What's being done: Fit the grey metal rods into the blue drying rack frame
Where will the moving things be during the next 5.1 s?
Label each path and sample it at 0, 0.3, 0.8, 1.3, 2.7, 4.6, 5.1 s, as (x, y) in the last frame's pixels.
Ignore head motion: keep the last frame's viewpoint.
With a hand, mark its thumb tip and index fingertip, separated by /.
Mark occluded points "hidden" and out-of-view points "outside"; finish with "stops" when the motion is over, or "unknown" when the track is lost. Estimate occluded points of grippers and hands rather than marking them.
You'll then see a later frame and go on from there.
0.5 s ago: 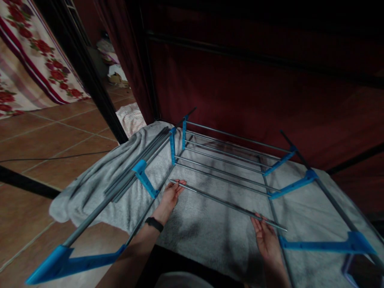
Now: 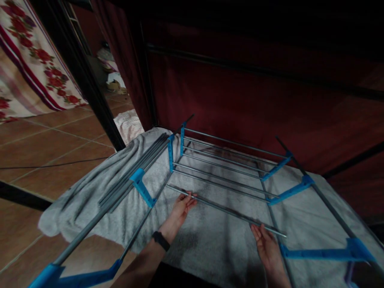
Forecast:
grey metal rod: (222, 209) (221, 205) (209, 192) (213, 142) (207, 206) (222, 210) (222, 209)
left hand: (192, 194)/(190, 194) (199, 192)/(197, 193) (196, 175)/(198, 180) (227, 152)/(227, 150) (204, 206)/(207, 207) (176, 188)/(169, 188) (178, 188)/(170, 193)
right hand: (261, 226)/(261, 227) (259, 224)/(258, 224) (247, 223)/(241, 222) (242, 238)/(238, 234) (270, 222)/(269, 226) (258, 226)/(261, 224) unknown

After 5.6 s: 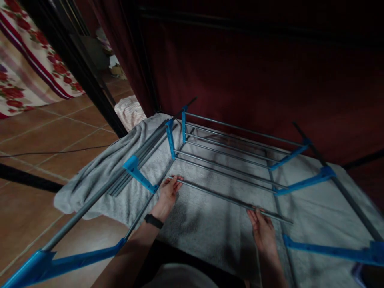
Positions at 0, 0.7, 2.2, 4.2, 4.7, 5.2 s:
grey metal rod: (225, 198) (221, 197) (213, 193) (220, 193) (221, 193) (224, 193)
left hand: (178, 177)/(174, 179) (180, 180)/(179, 178) (181, 183)/(183, 177) (178, 174)/(177, 165) (177, 183)/(182, 166) (185, 186)/(188, 173)

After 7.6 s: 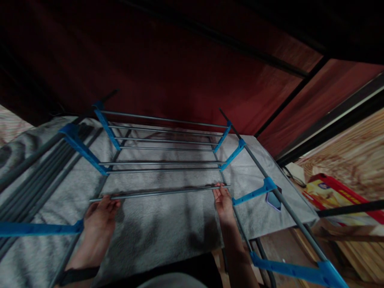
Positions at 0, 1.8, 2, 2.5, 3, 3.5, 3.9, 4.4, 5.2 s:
grey metal rod: (165, 192) (166, 182) (164, 180) (154, 133) (200, 166) (181, 186) (183, 188) (184, 190) (185, 193)
left hand: (115, 194)/(108, 202) (186, 189)/(187, 186) (185, 187)/(185, 181) (163, 165)/(161, 148) (189, 176)/(193, 168) (176, 192)/(183, 187) (153, 198)/(163, 193) (150, 201)/(159, 197) (156, 205)/(164, 200)
right hand: (221, 186)/(222, 186) (204, 186)/(206, 183) (203, 183)/(203, 181) (196, 191)/(196, 188) (204, 183)/(205, 179) (205, 182)/(207, 185) (207, 185)/(209, 187) (208, 189)/(211, 189) (210, 187)/(212, 188)

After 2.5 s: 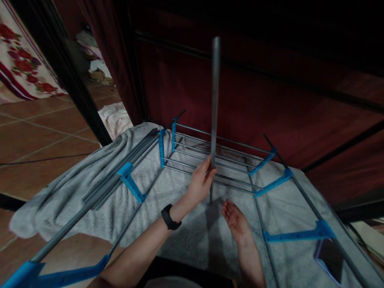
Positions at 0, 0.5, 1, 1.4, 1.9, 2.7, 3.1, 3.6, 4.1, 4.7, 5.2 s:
grey metal rod: (214, 144) (244, 180) (216, 195) (216, 198) (215, 200) (216, 203) (217, 204) (214, 205) (207, 200) stops
left hand: (215, 170)/(215, 156) (232, 186)/(236, 180) (211, 198)/(217, 196) (190, 197)/(197, 196) (187, 199)/(193, 198) (191, 203)/(197, 202) (192, 205)/(199, 202) (189, 204)/(197, 201) (193, 200)/(190, 201) stops
right hand: (229, 204)/(228, 202) (242, 198)/(242, 195) (241, 199)/(241, 202) (240, 204)/(241, 206) (240, 208)/(242, 210) (241, 208)/(244, 210) (244, 209)/(245, 209) (242, 206)/(244, 209) (250, 205)/(250, 206) (262, 203)/(261, 204) (265, 200)/(262, 203)

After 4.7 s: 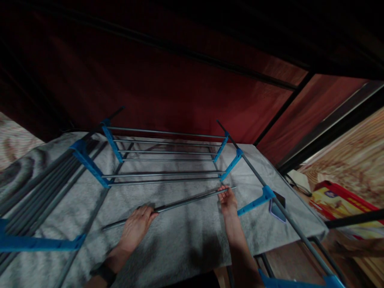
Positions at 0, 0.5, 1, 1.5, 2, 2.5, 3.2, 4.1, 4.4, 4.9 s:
grey metal rod: (175, 205) (175, 204) (177, 204) (181, 204) (182, 205) (187, 206) (187, 206) (164, 197) (171, 183) (180, 137)
left hand: (156, 213)/(152, 216) (155, 212)/(152, 216) (158, 210)/(155, 216) (161, 213)/(161, 212) (151, 215)/(160, 210) (155, 219)/(160, 216) (155, 218)/(159, 217) (139, 211)/(142, 210) (151, 202)/(153, 196) (152, 200)/(152, 191)
right hand: (227, 186)/(226, 188) (229, 183)/(227, 187) (210, 189)/(208, 191) (202, 196)/(204, 197) (195, 203)/(197, 204) (195, 206)/(197, 205) (195, 207)/(196, 205) (167, 197)/(165, 195) (165, 185)/(161, 183) (188, 178)/(186, 173)

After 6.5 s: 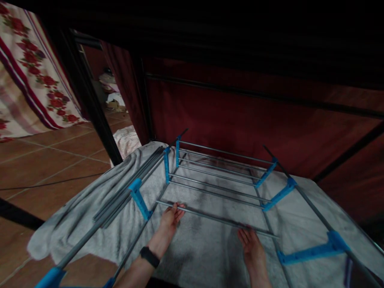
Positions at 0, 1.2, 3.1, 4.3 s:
left hand: (178, 206)/(178, 205) (167, 202)/(166, 200) (170, 194)/(169, 197) (178, 197)/(177, 199)
right hand: (250, 231)/(249, 230) (247, 223)/(251, 221) (269, 231)/(267, 233) (247, 224)/(247, 225)

